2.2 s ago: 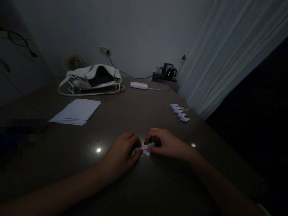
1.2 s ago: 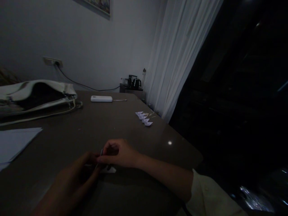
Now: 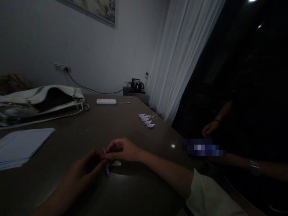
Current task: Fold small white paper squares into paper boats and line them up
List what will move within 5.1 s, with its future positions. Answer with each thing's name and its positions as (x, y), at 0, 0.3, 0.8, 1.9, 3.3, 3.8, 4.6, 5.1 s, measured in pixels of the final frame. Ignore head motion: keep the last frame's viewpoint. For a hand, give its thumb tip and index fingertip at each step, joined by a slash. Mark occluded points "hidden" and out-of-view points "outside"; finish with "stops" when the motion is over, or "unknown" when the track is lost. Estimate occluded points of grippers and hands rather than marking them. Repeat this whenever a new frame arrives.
folded white paper: (106, 161) (106, 160) (106, 160) (104, 151) (121, 137) (116, 147) (113, 146) (112, 147)
left hand: (108, 160)/(107, 159) (108, 159)/(107, 155) (107, 159)/(107, 151) (105, 157)/(105, 148) (98, 149)/(98, 145) (79, 139)/(82, 141) (116, 143)/(115, 140) (113, 141)/(112, 140)
right hand: (105, 160)/(108, 153) (105, 159)/(106, 152) (106, 157)/(104, 148) (106, 155)/(103, 147) (124, 132)/(123, 128) (115, 142)/(113, 139) (113, 142)/(115, 137) (112, 142)/(112, 140)

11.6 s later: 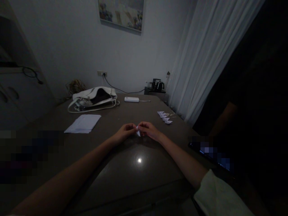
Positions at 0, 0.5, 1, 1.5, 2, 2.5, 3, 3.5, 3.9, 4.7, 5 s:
folded white paper: (138, 131) (139, 132) (140, 132) (137, 132) (141, 125) (140, 128) (140, 128) (142, 131) (139, 132) (139, 132) (137, 130)
left hand: (138, 129)/(136, 131) (139, 129)/(138, 131) (140, 130)/(139, 132) (138, 128)/(136, 129) (135, 128)/(138, 126) (138, 127)/(137, 128) (139, 128)/(139, 128) (139, 130)/(138, 130) (137, 129)/(139, 124) stops
right hand: (139, 128)/(138, 129) (138, 128)/(139, 129) (139, 127)/(140, 128) (138, 128)/(137, 129) (145, 122)/(145, 122) (141, 125)/(141, 127) (140, 126)/(142, 127) (138, 127)/(141, 131) (137, 127)/(138, 128) stops

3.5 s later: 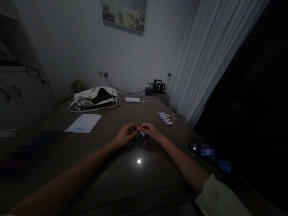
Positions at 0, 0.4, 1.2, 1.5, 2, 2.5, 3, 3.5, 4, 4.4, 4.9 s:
left hand: (139, 131)/(139, 131) (138, 130)/(140, 125) (137, 130)/(138, 124) (137, 131)/(139, 124) (139, 131)/(139, 127) stops
right hand: (138, 128)/(142, 132) (138, 128)/(139, 129) (139, 127)/(139, 129) (139, 128)/(140, 129) (138, 129)/(141, 129) (140, 130)/(142, 130) (140, 131)/(143, 130) (138, 131)/(141, 128) stops

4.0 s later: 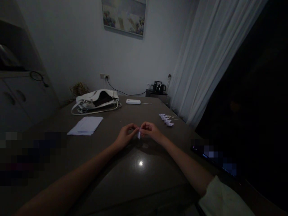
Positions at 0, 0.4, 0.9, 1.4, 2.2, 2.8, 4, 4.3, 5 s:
right hand: (141, 130)/(142, 129) (141, 129)/(142, 129) (142, 128)/(142, 127) (140, 130)/(141, 130) (141, 129)/(142, 130) (141, 129)/(142, 130) (141, 130)/(143, 130) (141, 131)/(143, 131) (142, 125)/(141, 128)

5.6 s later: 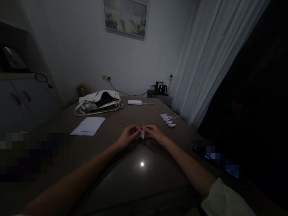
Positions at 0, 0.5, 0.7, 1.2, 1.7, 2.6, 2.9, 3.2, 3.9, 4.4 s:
left hand: (142, 130)/(141, 132) (141, 130)/(140, 131) (141, 129)/(139, 130) (141, 131)/(139, 133) (141, 130)/(139, 128) (141, 130)/(139, 133) (140, 130)/(139, 132) (141, 129)/(140, 133) (141, 130)/(141, 136) (143, 131)/(140, 139)
right hand: (143, 127)/(141, 130) (141, 132)/(139, 129) (142, 131)/(140, 126) (142, 130)/(141, 127) (143, 129)/(143, 126) (142, 128)/(141, 130) (142, 132)/(145, 135) (141, 133)/(145, 136) (143, 128)/(143, 135) (143, 128)/(146, 135)

